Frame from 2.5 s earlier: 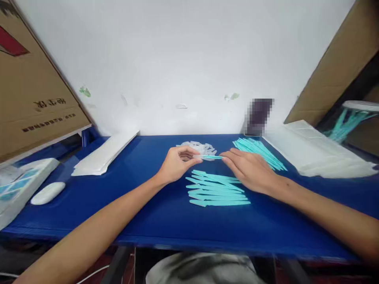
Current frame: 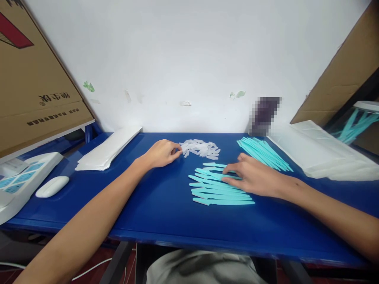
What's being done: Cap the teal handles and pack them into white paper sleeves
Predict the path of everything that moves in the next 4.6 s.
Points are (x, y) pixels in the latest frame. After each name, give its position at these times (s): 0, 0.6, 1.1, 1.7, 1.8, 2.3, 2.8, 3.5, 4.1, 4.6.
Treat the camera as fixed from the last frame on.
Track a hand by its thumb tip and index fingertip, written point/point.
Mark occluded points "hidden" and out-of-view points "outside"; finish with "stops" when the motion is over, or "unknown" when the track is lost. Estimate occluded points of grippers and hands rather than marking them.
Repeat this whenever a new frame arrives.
pair of teal handles: (220, 175) (220, 175) (220, 175) (223, 175) (224, 175) (230, 169) (235, 166) (236, 166) (231, 162) (226, 163)
pair of clear caps: hidden hidden hidden hidden hidden hidden (182, 158) (189, 162) (195, 164) (198, 163)
left hand: (181, 153)/(181, 155) (183, 153)/(186, 154) (179, 154)/(188, 155) (182, 152)/(188, 149) (183, 153)/(189, 148) (180, 152)/(188, 153) (177, 157)/(181, 162) (184, 163)/(189, 161) (193, 166)/(195, 163) (195, 165)/(196, 165)
right hand: (223, 179)/(224, 176) (229, 176)/(231, 181) (225, 174)/(231, 178) (227, 176)/(231, 178) (228, 178)/(234, 180) (233, 174)/(243, 176) (235, 169)/(246, 173) (237, 170)/(247, 172) (231, 166)/(233, 168) (231, 166)/(229, 167)

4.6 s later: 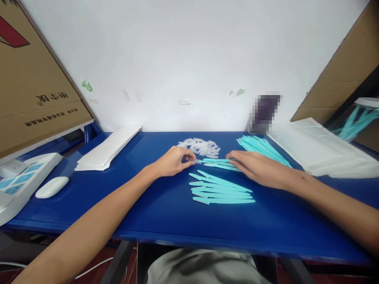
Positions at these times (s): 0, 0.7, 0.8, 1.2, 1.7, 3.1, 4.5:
pair of clear caps: (198, 162) (198, 159) (198, 159) (201, 159) (202, 152) hidden hidden
left hand: (196, 164)/(196, 164) (196, 161)/(197, 160) (196, 160)/(197, 159) (203, 162)/(204, 159) (207, 155)/(207, 149) (176, 143)/(173, 150) (189, 160)/(196, 158)
right hand: (231, 165)/(229, 165) (230, 165)/(229, 165) (230, 165)/(229, 165) (228, 165)/(225, 164) (229, 161)/(222, 161) (226, 183)/(224, 180) (225, 183)/(228, 186)

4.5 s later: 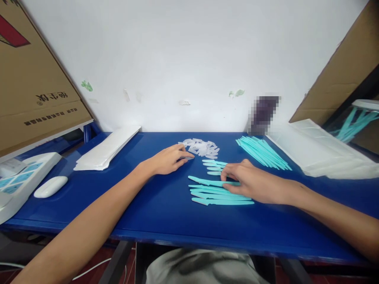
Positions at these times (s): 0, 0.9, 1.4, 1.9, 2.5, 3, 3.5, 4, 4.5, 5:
pair of teal handles: (220, 183) (226, 182) (231, 171) (230, 166) (230, 154) (231, 152) (239, 150) (232, 154) (234, 154) (232, 160)
pair of clear caps: hidden hidden (181, 157) (181, 157) (185, 158) (181, 160) (181, 163) (184, 164) stops
left hand: (188, 160)/(195, 158) (186, 158)/(187, 158) (184, 151)/(188, 146) (181, 152)/(180, 153) (187, 162)/(192, 159) (188, 152)/(187, 156) (180, 165)/(182, 165) (184, 167)/(182, 167) (184, 162)/(180, 162) (179, 170)/(178, 170)
right hand: (224, 184)/(227, 186) (230, 185)/(241, 187) (235, 179)/(247, 177) (231, 173)/(237, 175) (230, 155)/(229, 159) (231, 154)/(227, 154) (228, 162)/(232, 159) (230, 155)/(238, 166) (232, 154)/(238, 167) (231, 159)/(245, 169)

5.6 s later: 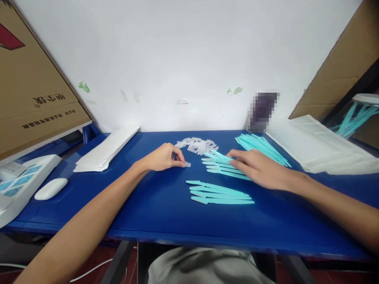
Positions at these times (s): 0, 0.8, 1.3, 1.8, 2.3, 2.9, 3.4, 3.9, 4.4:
pair of teal handles: (230, 161) (223, 170) (223, 171) (222, 165) (223, 164) (227, 165) hidden hidden hidden
pair of teal handles: (219, 189) (219, 189) (219, 189) (219, 189) (219, 189) (219, 189) (219, 189) (221, 186) (222, 178)
pair of clear caps: (187, 164) (199, 172) (203, 170) (204, 163) (208, 163) hidden hidden hidden hidden
left hand: (188, 166)/(184, 166) (200, 175)/(194, 171) (205, 174)/(203, 170) (204, 166)/(195, 169) (210, 168)/(202, 172) (173, 144)/(172, 146) (175, 146)/(174, 147) (175, 146)/(177, 144) (182, 149)/(184, 144)
right hand: (229, 161)/(234, 168) (227, 174)/(218, 170) (224, 174)/(217, 170) (224, 167)/(218, 164) (222, 168)/(217, 168) (229, 168)/(229, 166) (221, 188)/(223, 184) (228, 187)/(233, 193) (227, 180)/(230, 183)

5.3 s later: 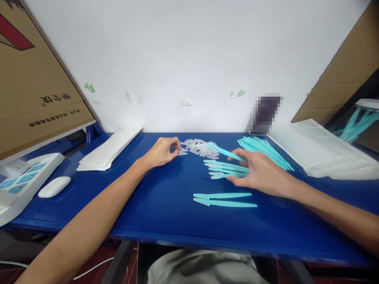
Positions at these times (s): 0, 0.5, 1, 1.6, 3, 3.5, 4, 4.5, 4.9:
pair of clear caps: (182, 152) (185, 154) (188, 160) (192, 163) (212, 163) (211, 162) (216, 167) stops
left hand: (179, 150)/(181, 149) (183, 156)/(186, 156) (182, 165)/(191, 162) (189, 165)/(195, 166) (218, 161)/(211, 157) (212, 161)/(214, 161) (216, 170)/(214, 166) (217, 175)/(215, 175) (217, 173)/(212, 173)
right hand: (227, 174)/(232, 164) (231, 156)/(234, 165) (231, 159)/(241, 170) (231, 161)/(237, 168) (214, 162)/(219, 169) (220, 159)/(226, 165) (217, 168)/(221, 172) (219, 166)/(223, 171) (219, 166)/(218, 171)

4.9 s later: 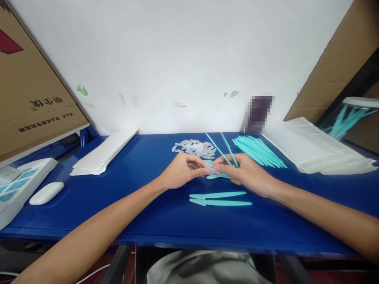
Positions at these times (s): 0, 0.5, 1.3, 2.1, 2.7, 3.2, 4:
pair of teal handles: (232, 159) (230, 162) (226, 155) (223, 159) (224, 162) (224, 165) (220, 167)
pair of clear caps: (212, 170) (210, 170) (198, 154) (200, 159) (202, 162) stops
left hand: (212, 173)/(208, 173) (210, 174)/(211, 169) (198, 160)/(196, 155) (203, 163)/(200, 157) (204, 166)/(206, 160) (202, 169)/(208, 164) (203, 168)/(199, 169)
right hand: (213, 166)/(214, 171) (211, 173)/(211, 175) (229, 158)/(230, 163) (225, 161)/(231, 167) (227, 161)/(230, 163) (228, 163)/(231, 166) (221, 171)/(227, 179)

